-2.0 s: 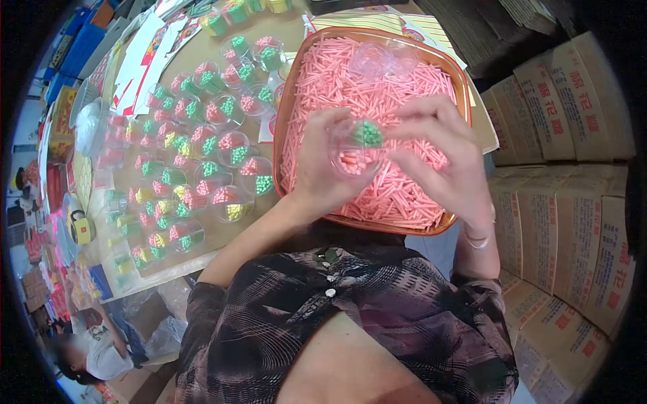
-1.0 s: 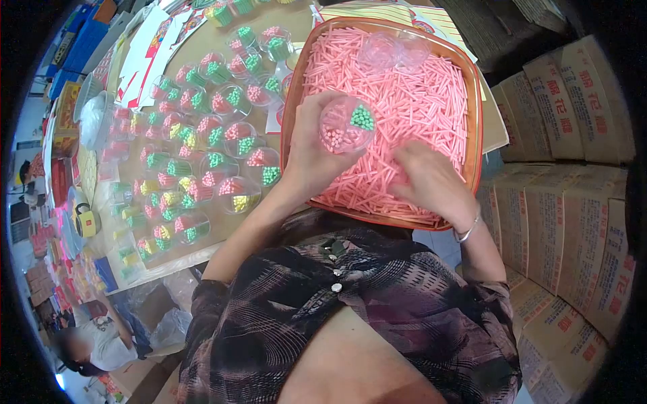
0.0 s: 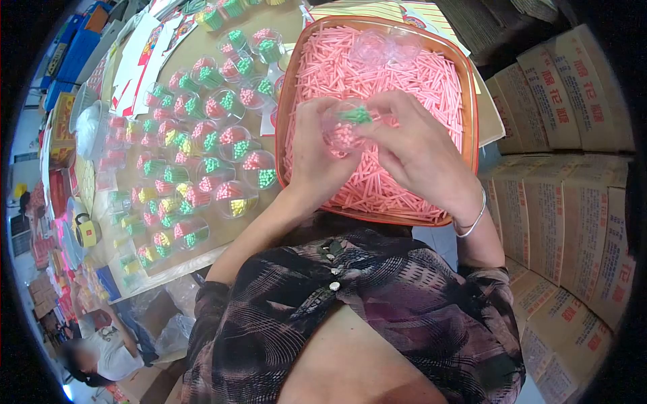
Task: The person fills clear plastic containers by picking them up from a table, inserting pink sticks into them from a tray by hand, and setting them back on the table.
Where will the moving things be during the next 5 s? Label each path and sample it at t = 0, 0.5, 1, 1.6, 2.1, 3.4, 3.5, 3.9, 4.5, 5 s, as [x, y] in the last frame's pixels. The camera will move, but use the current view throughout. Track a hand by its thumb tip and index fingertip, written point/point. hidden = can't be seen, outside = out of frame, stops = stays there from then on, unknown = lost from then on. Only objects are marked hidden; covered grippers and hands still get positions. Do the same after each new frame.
clear plastic container with green and pink sticks: [347, 127] [338, 118] [337, 122] [337, 123] [337, 123] [337, 123] [337, 123] [337, 123] [352, 135] [355, 137]
bunch of pink sticks: hidden hidden hidden [383, 148] hidden [401, 182] [400, 184] [402, 163] [387, 131] [368, 146]
left hand: [358, 143]/[338, 102] [349, 139]/[331, 92] [339, 137]/[326, 92] [393, 166]/[395, 146] [363, 174]/[356, 157] [395, 196]/[396, 191] [395, 198]/[396, 188] [330, 142]/[319, 111] [363, 159]/[353, 110] [363, 153]/[347, 111]
right hand: [385, 149]/[375, 133] [431, 134]/[438, 123] [407, 176]/[414, 173] [392, 170]/[402, 168] [415, 169]/[425, 166] [394, 185]/[391, 181] [393, 191]/[390, 187] [398, 170]/[392, 164] [391, 138]/[388, 126] [368, 153]/[365, 134]

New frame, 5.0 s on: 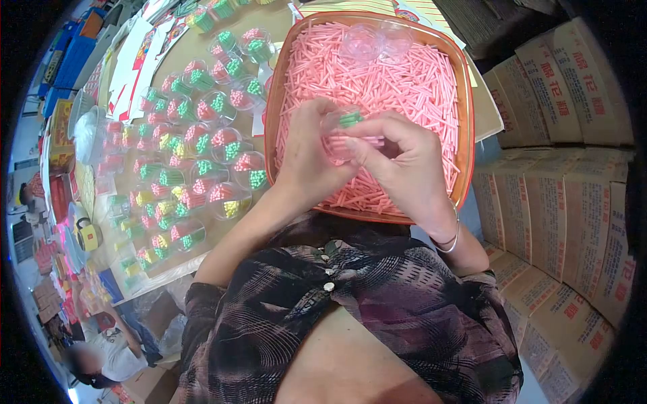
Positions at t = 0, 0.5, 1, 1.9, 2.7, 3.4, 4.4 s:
clear plastic container with green and pink sticks: [344, 135] [338, 133] [196, 138] [98, 200] hidden hidden hidden
clear plastic container with green and pink sticks: hidden hidden hidden hidden [295, 107] [315, 75] [315, 75]
left hand: [352, 151]/[334, 109] [357, 158]/[335, 98] [217, 145]/[177, 121] [108, 197]/[97, 203] [304, 121]/[297, 79] [362, 158]/[335, 144] [396, 163]/[380, 133]
right hand: [354, 151]/[350, 132] [332, 192]/[332, 121] [408, 116]/[398, 104] [382, 121]/[376, 112] [396, 146]/[391, 137] [428, 142]/[428, 130] [431, 151]/[425, 142]

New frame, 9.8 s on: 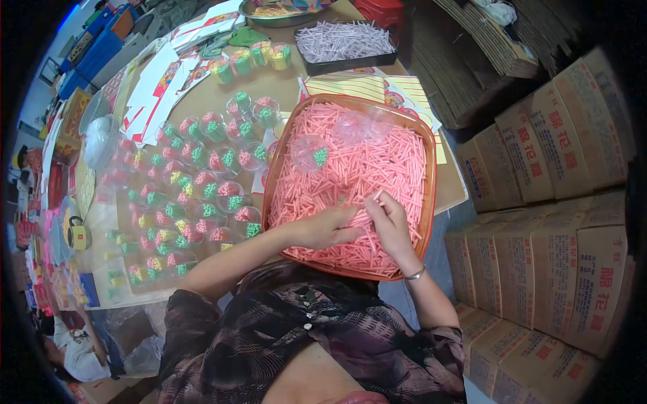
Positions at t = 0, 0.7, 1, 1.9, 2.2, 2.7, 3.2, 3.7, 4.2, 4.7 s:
bunch of pink sticks: [364, 211] [354, 202] [363, 209] [360, 215] [365, 215] [379, 204] [382, 213] [376, 217] [378, 219] [384, 210]
left hand: [359, 233]/[360, 226] [354, 208]/[360, 203] [355, 232]/[366, 202] [351, 233]/[352, 175] [356, 237]/[362, 177] [367, 210]/[365, 193] [366, 205]/[369, 202] [360, 196]/[363, 198] [361, 203]/[366, 200] [325, 175]/[312, 140]
right hand: [367, 207]/[360, 200] [358, 223]/[355, 217] [362, 201]/[357, 196] [348, 212]/[348, 212] [350, 217]/[349, 215] [370, 199]/[368, 197] [372, 202]/[373, 205] [367, 207]/[371, 205] [365, 210]/[367, 212] [381, 189]/[382, 199]

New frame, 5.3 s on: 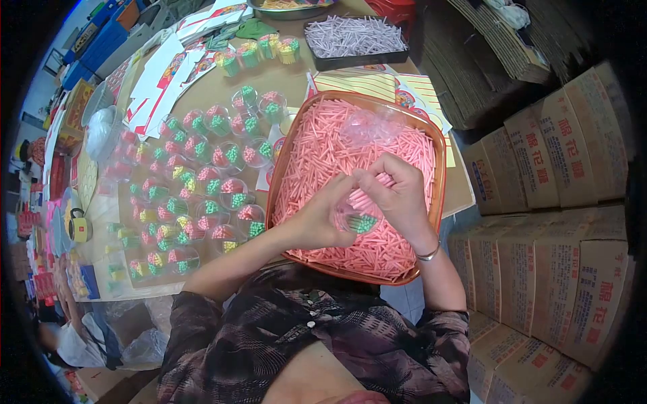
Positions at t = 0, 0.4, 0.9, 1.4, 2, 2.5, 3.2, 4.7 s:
clear plastic container with green and pink sticks: [357, 212] [355, 218] [353, 222] [354, 208] [353, 213] [346, 203] [346, 207] [341, 191]
left hand: [350, 234]/[368, 189] [345, 241]/[367, 202] [344, 246]/[363, 211] [351, 228]/[366, 185] [356, 234]/[364, 193] [346, 221]/[354, 185] [347, 225]/[352, 184] [366, 251]/[375, 244]
right hand: [359, 176]/[367, 183] [353, 178]/[365, 183] [342, 203]/[339, 178] [364, 227]/[361, 213] [363, 235]/[369, 221] [390, 241]/[390, 225] [391, 243]/[388, 238] [368, 248]/[366, 230]

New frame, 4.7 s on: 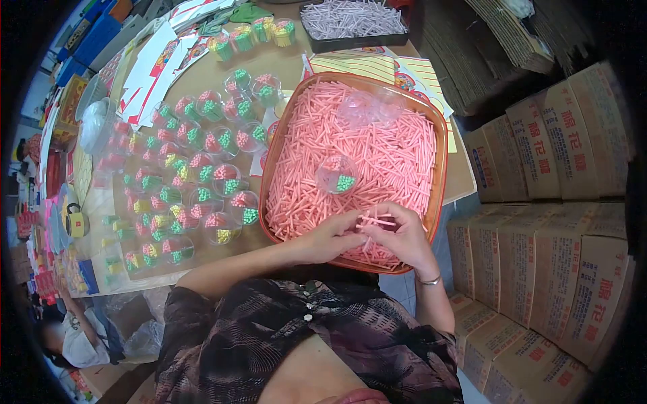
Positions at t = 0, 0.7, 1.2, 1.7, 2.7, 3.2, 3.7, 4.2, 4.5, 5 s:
clear plastic container with green and pink sticks: [337, 175] [337, 175] [337, 175] [337, 175] [341, 208] [338, 211] [340, 216] [345, 206] [342, 204] [337, 209]
bunch of pink sticks: [374, 221] [367, 225] [372, 220] [367, 227] [365, 198] [352, 201] [358, 206] hidden hidden hidden
left hand: [364, 238]/[373, 231] [357, 233]/[352, 240] [355, 231]/[350, 242] [355, 241]/[358, 234] [333, 230]/[347, 188] [334, 232]/[347, 189] [338, 233]/[354, 192] [338, 230]/[348, 183] [341, 229]/[347, 177] [336, 237]/[346, 183]
right hand: [366, 236]/[364, 217] [373, 232]/[364, 213] [385, 226]/[377, 208] [358, 227]/[356, 224] [367, 204]/[368, 193] [364, 210]/[362, 202] [353, 211]/[351, 201] [345, 216]/[361, 174] [338, 235]/[351, 185] [358, 225]/[358, 212]

